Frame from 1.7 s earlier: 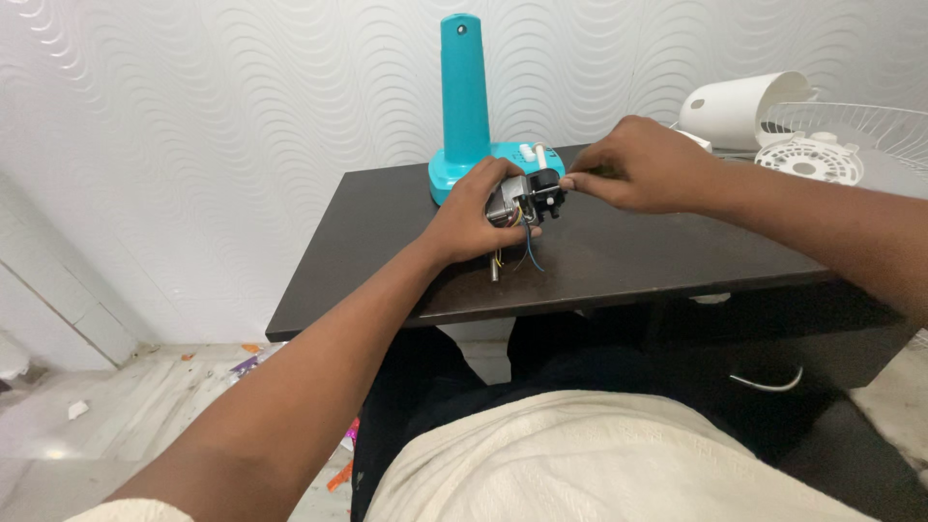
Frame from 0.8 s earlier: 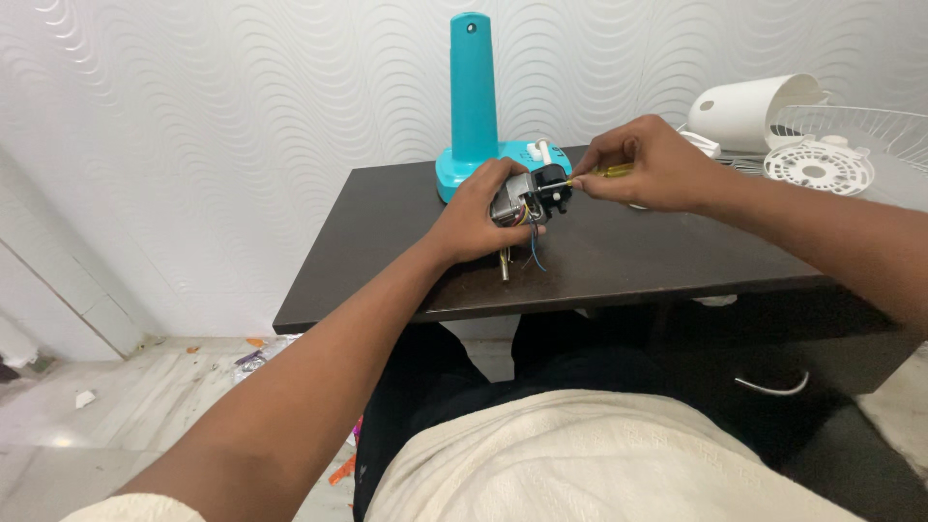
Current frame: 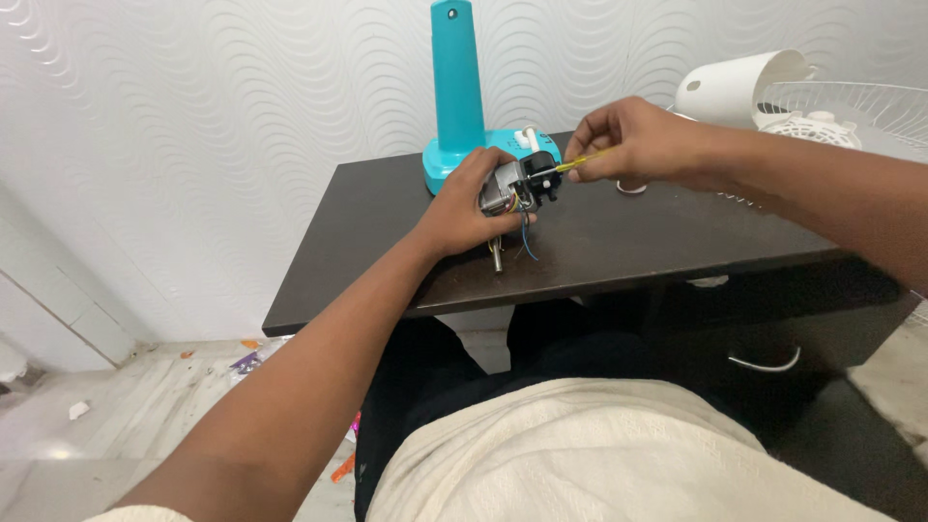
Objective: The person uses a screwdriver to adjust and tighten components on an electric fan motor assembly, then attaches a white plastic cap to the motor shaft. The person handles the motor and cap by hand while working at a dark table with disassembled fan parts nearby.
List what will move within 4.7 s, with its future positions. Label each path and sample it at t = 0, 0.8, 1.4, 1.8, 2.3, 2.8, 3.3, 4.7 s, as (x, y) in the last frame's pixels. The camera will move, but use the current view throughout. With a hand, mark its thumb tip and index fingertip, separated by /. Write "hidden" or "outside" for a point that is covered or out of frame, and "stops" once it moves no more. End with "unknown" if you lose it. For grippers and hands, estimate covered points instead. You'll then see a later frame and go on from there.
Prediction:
metal fan motor assembly: (515, 184) (511, 184) (516, 183) (518, 186) (521, 182) (520, 184) (514, 181) (497, 147)
yellow screwdriver: (574, 164) (556, 173) (618, 194) (628, 204) stops
left hand: (529, 223)/(512, 167) (526, 225)/(507, 172) (531, 214)/(514, 165) (532, 209)/(514, 160) (491, 147)/(479, 139) (531, 205)/(513, 160) (533, 213)/(500, 157) (510, 175)/(492, 126)
right hand: (576, 179)/(576, 172) (564, 171)/(571, 177) (619, 200)/(621, 185) (637, 205)/(642, 184) (646, 199)/(629, 171) (625, 188)/(631, 170) (618, 191)/(633, 174) (619, 195)/(629, 179)

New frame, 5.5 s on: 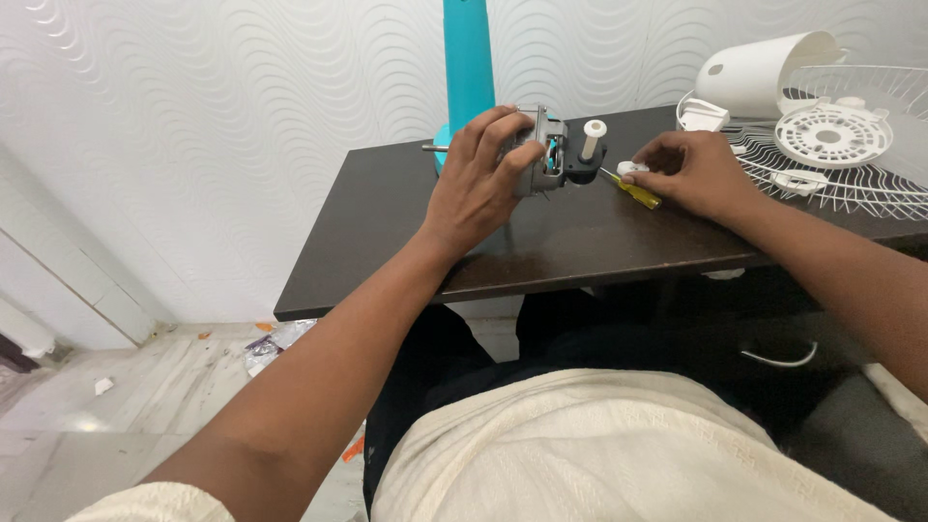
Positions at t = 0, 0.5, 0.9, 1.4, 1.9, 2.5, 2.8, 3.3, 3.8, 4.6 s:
metal fan motor assembly: (536, 151) (519, 88) (533, 123) (510, 134) (509, 142) (533, 177) (537, 174) (534, 171) (525, 177) (525, 168)
round white plastic cap: (632, 170) (628, 172) (628, 170) (647, 140) (637, 144) (629, 150) (603, 147) (581, 136) (593, 119) (597, 196)
left hand: (521, 170)/(537, 147) (549, 133)/(516, 50) (527, 80)/(531, 107) (486, 96)/(509, 135) (478, 104)/(504, 133) (525, 127)/(533, 186) (533, 127)/(531, 186) (469, 85)/(532, 148) (540, 179)/(507, 176) (535, 204)/(515, 142)
right hand: (629, 180)/(640, 162) (630, 177)/(640, 168) (629, 179)/(641, 169) (651, 154)/(648, 141) (645, 158)/(647, 145) (636, 162)/(636, 152) (608, 164)/(608, 154) (581, 144)/(584, 143) (609, 107)/(596, 124) (600, 214)/(601, 192)

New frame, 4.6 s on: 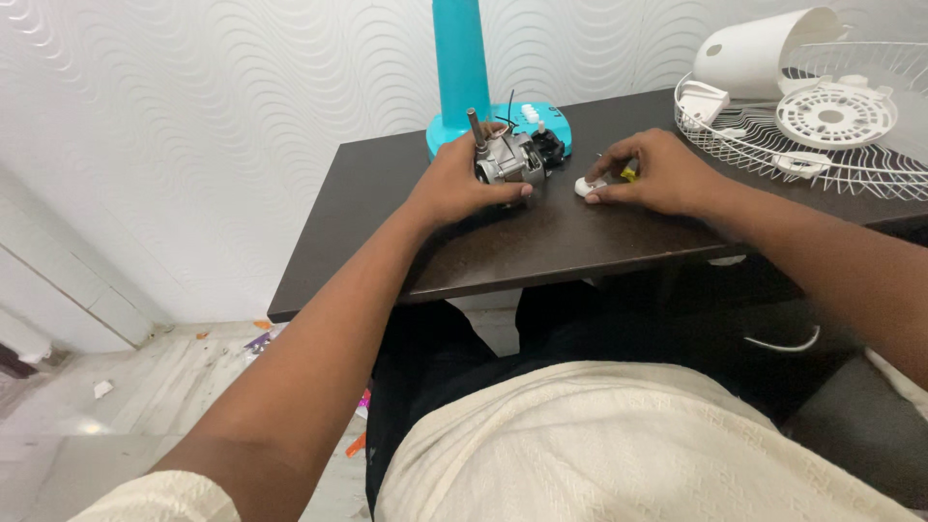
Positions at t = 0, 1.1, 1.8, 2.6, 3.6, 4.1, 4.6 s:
round white plastic cap: (589, 186) (585, 156) (543, 140) stops
small dark screw: hidden hidden hidden (574, 159) (568, 120) (544, 136) (542, 139)
left hand: (526, 195)/(504, 134) (520, 198)/(492, 136) (523, 199)/(492, 130) (520, 199)/(492, 133) (524, 200)/(473, 110) (525, 198)/(485, 127) (525, 198)/(478, 120)
right hand: (592, 203)/(592, 182) (588, 143)/(596, 153) (554, 155)/(545, 127) (565, 127)/(568, 109) (573, 122)/(573, 118) (549, 141)/(550, 133) (557, 151)/(550, 144)

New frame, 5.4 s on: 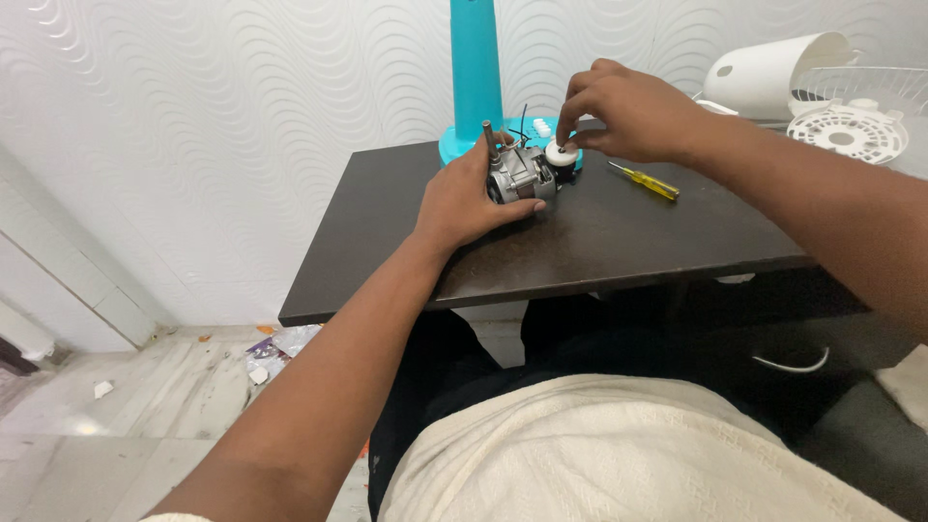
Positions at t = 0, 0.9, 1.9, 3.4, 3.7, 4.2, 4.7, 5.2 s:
yellow screwdriver: (648, 183) (648, 183) (610, 58) (555, 94) (553, 91) (570, 85) (630, 194) (630, 198)
left hand: (541, 209)/(499, 135) (540, 206)/(498, 131) (538, 208)/(500, 147) (540, 200)/(487, 137) (520, 138)/(490, 100) (554, 99)/(531, 71) (564, 165)/(558, 152) (567, 158)/(553, 159)
right hand: (570, 152)/(569, 140) (590, 128)/(586, 104) (617, 27)/(614, 7) (540, 77)/(555, 50) (542, 73)/(548, 47) (567, 60)/(575, 35) (615, 156)/(611, 154) (613, 161)/(610, 163)

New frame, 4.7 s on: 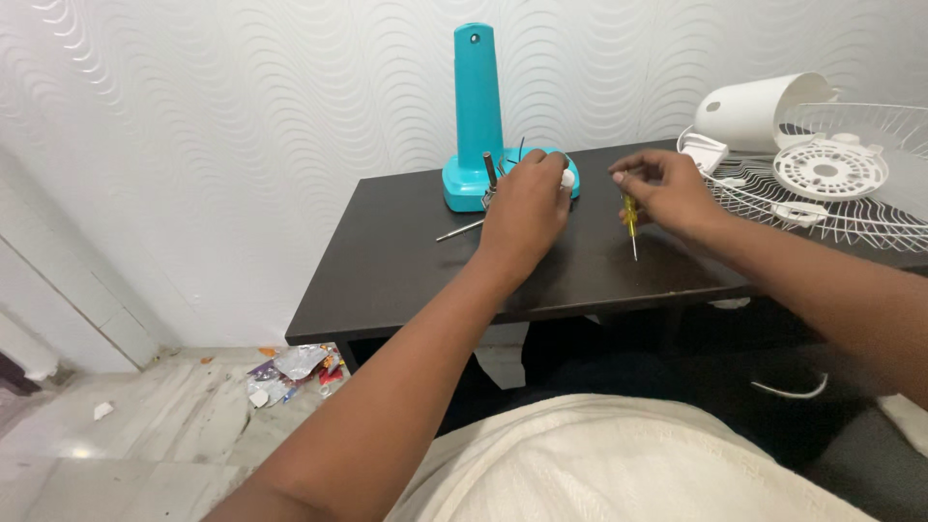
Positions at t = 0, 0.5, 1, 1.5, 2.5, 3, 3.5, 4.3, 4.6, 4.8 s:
yellow screwdriver: (631, 216) (630, 220) (631, 218) (631, 218) (610, 135) (629, 156) (648, 176) (654, 163) stops
left hand: (567, 187)/(561, 175) (570, 180)/(556, 181) (571, 178)/(556, 181) (569, 168)/(560, 162) (568, 167)/(550, 95) (564, 162)/(553, 94) (557, 167)/(542, 131) (557, 136)/(549, 139) (553, 127)/(546, 129) (557, 133)/(546, 132)
right hand: (616, 179)/(612, 177) (614, 183)/(611, 185) (614, 184)/(610, 185) (616, 183)/(611, 184) (568, 166)/(569, 150) (565, 158)/(573, 165) (564, 149)/(570, 154) (574, 127)/(580, 128) (560, 121)/(564, 121) (566, 123)/(562, 123)

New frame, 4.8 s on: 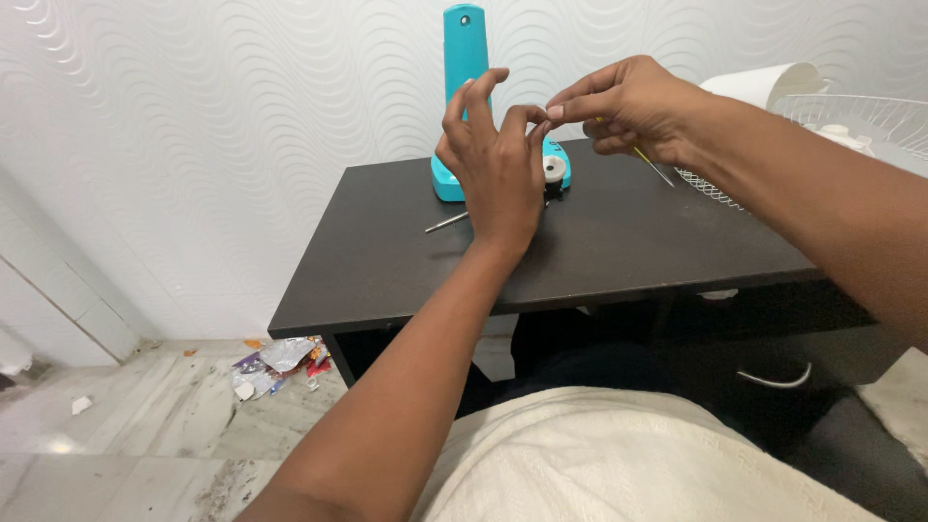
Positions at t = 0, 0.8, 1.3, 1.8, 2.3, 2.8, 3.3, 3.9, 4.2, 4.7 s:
yellow screwdriver: (639, 152) hidden hidden hidden hidden hidden (623, 184) (630, 185) (636, 185) hidden
small dark screw: (548, 117) (550, 163) (548, 162) (545, 164) (548, 163) (550, 163) (550, 161) (550, 158) (547, 161) (542, 159)
left hand: (548, 127)/(537, 125) (498, 155)/(497, 141) (498, 158)/(499, 145) (498, 157)/(499, 146) (498, 155)/(495, 145) (497, 157)/(496, 146) (531, 168)/(515, 137) (551, 177)/(544, 170) (547, 173)/(542, 170) (541, 166)/(537, 169)
right hand: (557, 117)/(554, 116) (557, 171)/(560, 163) (557, 169)/(552, 160) (550, 169)/(548, 159) (553, 164)/(556, 158) (560, 160)/(565, 141) (566, 132)/(571, 145) (558, 155)/(561, 169) (551, 162)/(557, 174) (555, 169)/(544, 158)

